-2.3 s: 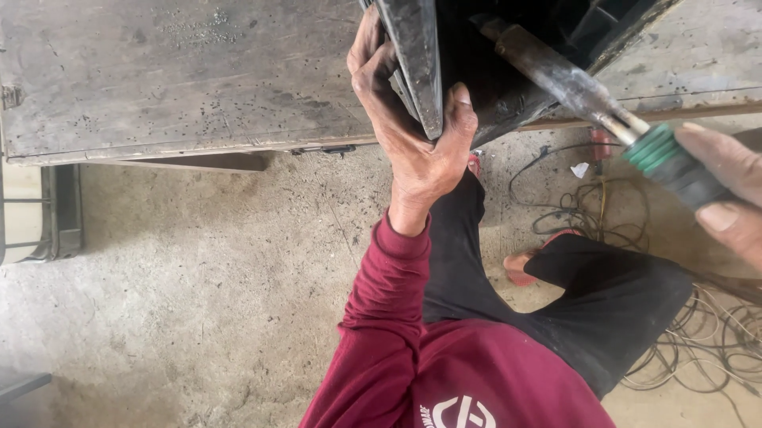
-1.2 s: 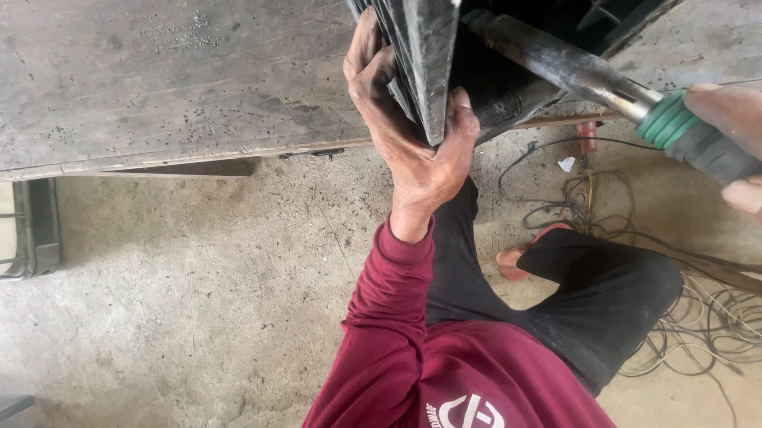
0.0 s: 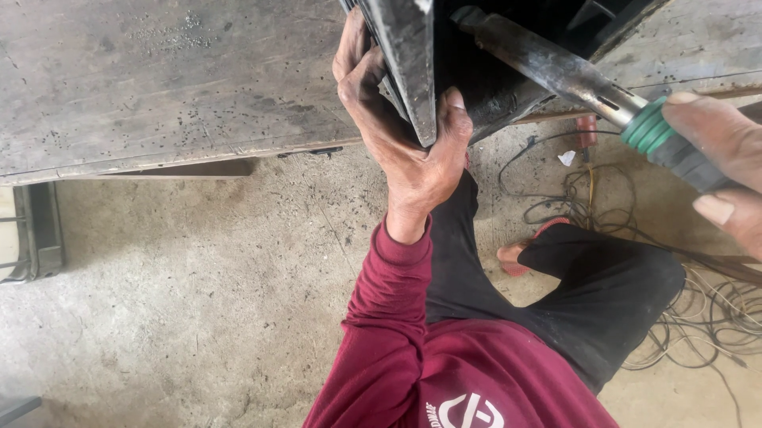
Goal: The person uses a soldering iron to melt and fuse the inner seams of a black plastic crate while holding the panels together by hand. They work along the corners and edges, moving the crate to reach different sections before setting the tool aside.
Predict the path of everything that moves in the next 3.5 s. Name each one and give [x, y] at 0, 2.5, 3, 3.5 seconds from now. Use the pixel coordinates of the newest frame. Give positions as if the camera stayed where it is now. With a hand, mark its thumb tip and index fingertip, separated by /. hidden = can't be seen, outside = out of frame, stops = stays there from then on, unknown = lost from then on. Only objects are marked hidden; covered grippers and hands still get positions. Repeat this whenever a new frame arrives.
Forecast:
soldering iron with green handle: [607, 101] hidden [634, 114] [631, 113]
black plastic crate: [494, 42] [510, 38] [513, 40] [509, 46]
left hand: [454, 97]/[379, 53] [468, 95]/[388, 48] stops

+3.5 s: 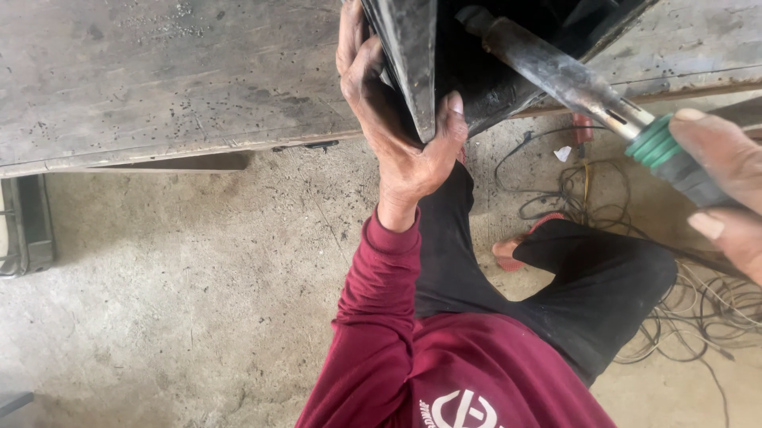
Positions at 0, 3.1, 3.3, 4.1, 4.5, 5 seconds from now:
soldering iron with green handle: [613, 109] hidden [625, 131] [642, 154] [645, 146] [633, 160]
black plastic crate: [491, 42] [502, 48] [495, 50] [449, 9] outside outside
left hand: [454, 93]/[372, 44] [460, 96]/[380, 46] [457, 97]/[377, 45] [454, 99]/[477, 88] [461, 106]/[452, 92] [489, 110]/[450, 87]

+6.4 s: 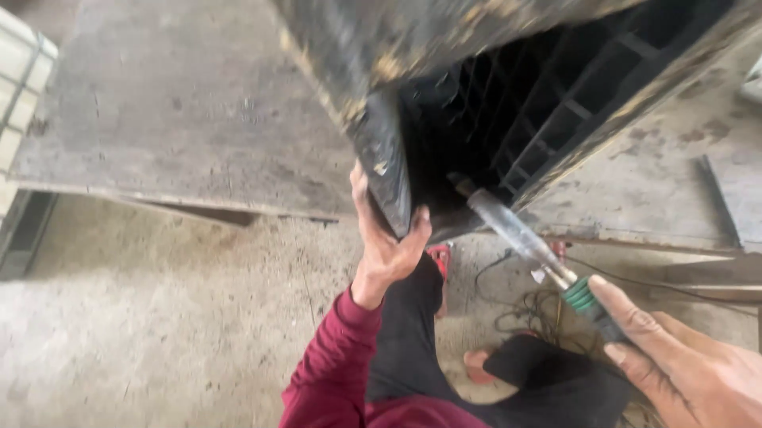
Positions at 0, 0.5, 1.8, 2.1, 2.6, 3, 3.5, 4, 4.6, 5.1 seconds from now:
soldering iron with green handle: [551, 265] [549, 270] [554, 287] [558, 287] [555, 285] [559, 287] [562, 293] [568, 294] [594, 308] [589, 309]
black plastic crate: [476, 77] [474, 108] [466, 157] [466, 161] [476, 152] [476, 147] [484, 155] [478, 164] [472, 172] [477, 180]
left hand: [418, 212]/[365, 164] [416, 211]/[376, 167] [413, 217]/[372, 181] [413, 217]/[374, 181] [418, 220]/[376, 179] [423, 221]/[382, 178] [430, 220]/[390, 177] [435, 219]/[387, 175] [436, 216]/[390, 173] [437, 218]/[393, 179]
right hand: [606, 360]/[593, 292] [597, 354]/[596, 295] [618, 380]/[606, 313] [623, 376]/[610, 312] [623, 378]/[614, 309] [621, 389]/[609, 316] [617, 389]/[607, 320] [619, 392]/[620, 329] [659, 414]/[658, 349] [651, 398]/[647, 341]

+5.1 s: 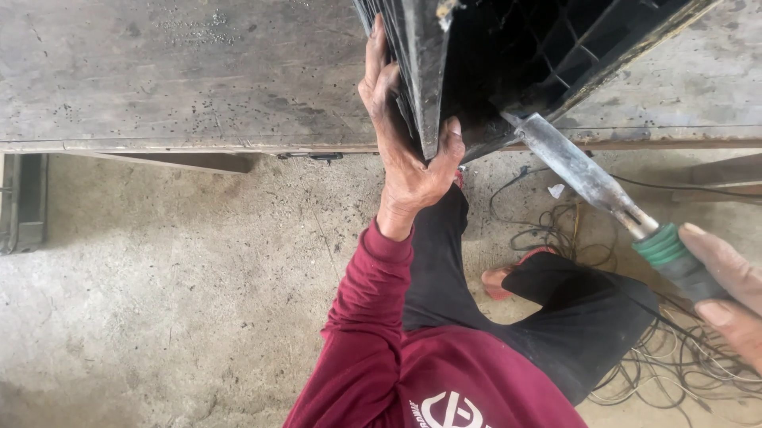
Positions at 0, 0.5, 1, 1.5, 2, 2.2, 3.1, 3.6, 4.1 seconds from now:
soldering iron with green handle: [627, 212] [640, 198] [643, 204] [643, 206] [628, 208] [610, 214] [567, 234] [576, 237] [584, 235]
right hand: [700, 296]/[695, 238] [703, 293]/[699, 220] [704, 301]/[706, 222] [705, 308]/[707, 225] [689, 311]/[685, 231] [666, 308]/[668, 247] [598, 315]/[614, 271] [607, 326]/[625, 269] [614, 317]/[633, 261]

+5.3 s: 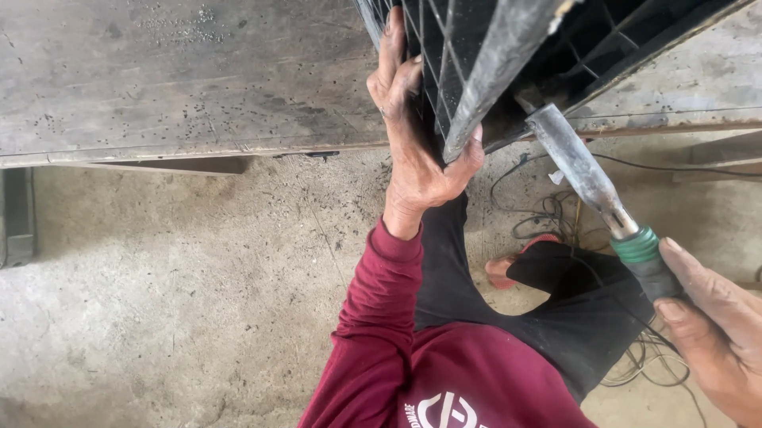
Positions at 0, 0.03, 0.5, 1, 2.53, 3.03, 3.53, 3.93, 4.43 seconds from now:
soldering iron with green handle: [613, 214] [613, 214] [628, 206] [638, 200] hidden hidden [646, 167] [646, 152] [659, 267]
black plastic crate: [530, 53] [528, 54] [531, 55] [536, 54] [510, 46] [504, 11] [603, 24] [552, 13] [601, 44]
left hand: [473, 126]/[415, 68] [473, 127]/[416, 68] [480, 136]/[422, 69] [485, 137]/[428, 66] [543, 170]/[501, 79] [530, 153]/[484, 68] [510, 130]/[462, 70] [497, 118]/[497, 99] [522, 122]/[465, 75]
right hand: [661, 303]/[670, 250] [660, 302]/[669, 248] [695, 301]/[697, 246] [703, 291]/[709, 247] unknown

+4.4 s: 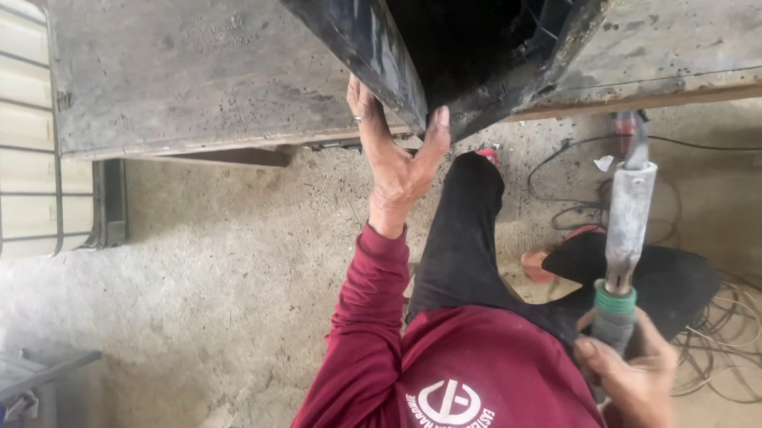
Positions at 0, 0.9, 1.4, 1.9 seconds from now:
soldering iron with green handle: [620, 264] outside outside outside
black plastic crate: [464, 48] [484, 29] stops
left hand: [441, 120]/[369, 82] [561, 237]/[576, 192] unknown
right hand: [582, 341]/[606, 299] outside [737, 327]/[729, 329] outside

